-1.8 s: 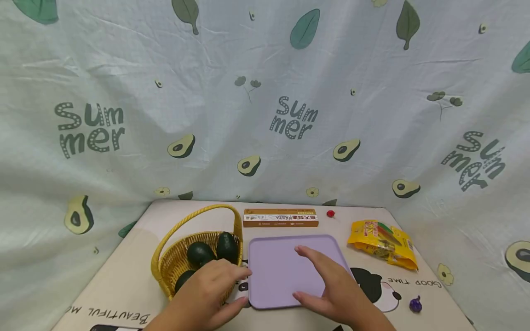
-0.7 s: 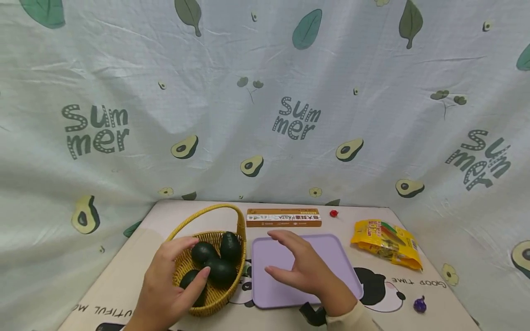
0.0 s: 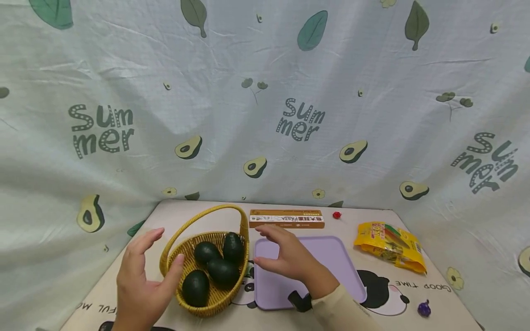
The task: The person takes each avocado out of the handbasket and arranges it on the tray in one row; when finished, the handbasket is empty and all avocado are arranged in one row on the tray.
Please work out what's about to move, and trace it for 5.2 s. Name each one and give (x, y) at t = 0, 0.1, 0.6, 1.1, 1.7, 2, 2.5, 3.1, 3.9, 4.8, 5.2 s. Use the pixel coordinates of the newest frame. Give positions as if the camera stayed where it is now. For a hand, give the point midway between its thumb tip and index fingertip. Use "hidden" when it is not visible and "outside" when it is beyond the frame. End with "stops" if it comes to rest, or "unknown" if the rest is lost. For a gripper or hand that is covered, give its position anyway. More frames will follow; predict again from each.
dark green avocado: (234, 247) (234, 247) (234, 247) (234, 247) (234, 247) (234, 247) (234, 247) (225, 250) (223, 254) (221, 254) (219, 251)
left hand: (168, 242) (167, 242) (165, 243) (165, 248) (164, 258) (163, 260) stops
right hand: (249, 245) (247, 244) (239, 238) (233, 236) (221, 238) (218, 239) (213, 241) (211, 247) (213, 255) (205, 247) (204, 249)

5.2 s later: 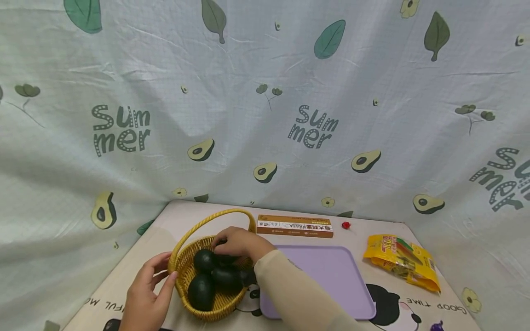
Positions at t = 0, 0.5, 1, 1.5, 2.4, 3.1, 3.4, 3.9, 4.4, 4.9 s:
dark green avocado: (227, 255) (226, 248) (234, 249) (246, 254) (269, 256) (272, 262) (269, 269) (270, 275) stops
right hand: (212, 251) (214, 251) (223, 252) (235, 259) (256, 254) (260, 260) (260, 264) (262, 269) (261, 270) (264, 267)

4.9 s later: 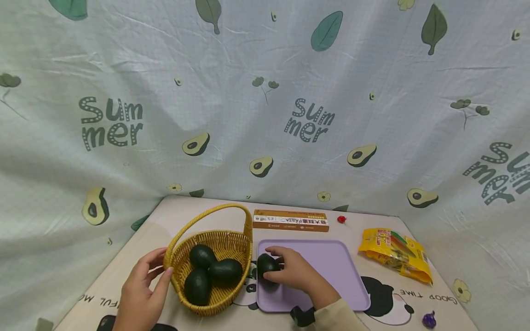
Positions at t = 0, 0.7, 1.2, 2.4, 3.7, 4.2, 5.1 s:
right hand: (260, 262) (259, 255) (247, 250) (222, 250) (214, 271) (215, 274) (208, 263)

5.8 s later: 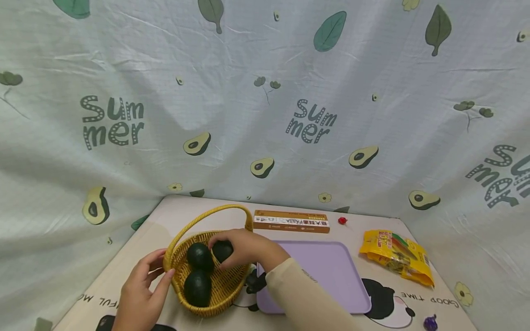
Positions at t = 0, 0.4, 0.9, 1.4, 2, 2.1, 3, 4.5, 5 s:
dark green avocado: (224, 251) (231, 250) (244, 248) (261, 242) (280, 240) (282, 240) (292, 256) (290, 272) (290, 270)
right hand: (210, 259) (216, 256) (230, 254) (248, 246) (268, 240) (271, 240) (282, 253) (282, 261) (279, 255)

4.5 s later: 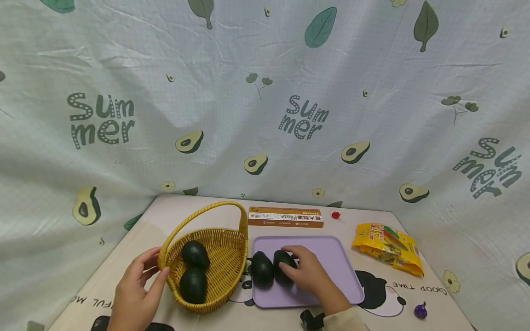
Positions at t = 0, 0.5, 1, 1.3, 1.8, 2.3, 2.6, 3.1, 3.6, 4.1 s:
right hand: (277, 256) (274, 251) (259, 248) (247, 247) (229, 247) (216, 246) (209, 248) (201, 256) (193, 269) (187, 276)

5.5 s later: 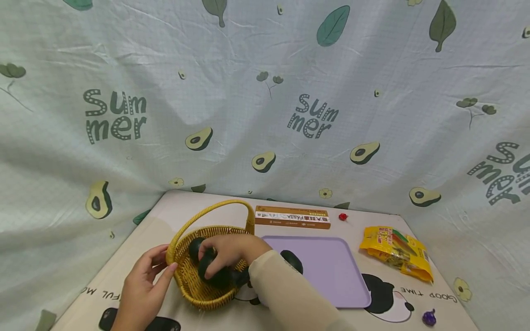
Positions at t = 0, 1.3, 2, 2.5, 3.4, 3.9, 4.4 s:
dark green avocado: (213, 269) (240, 252) (263, 243) (280, 241) (304, 241) (311, 249) (312, 257)
right hand: (201, 269) (231, 252) (253, 245) (266, 245) (292, 237) (296, 247) (302, 251)

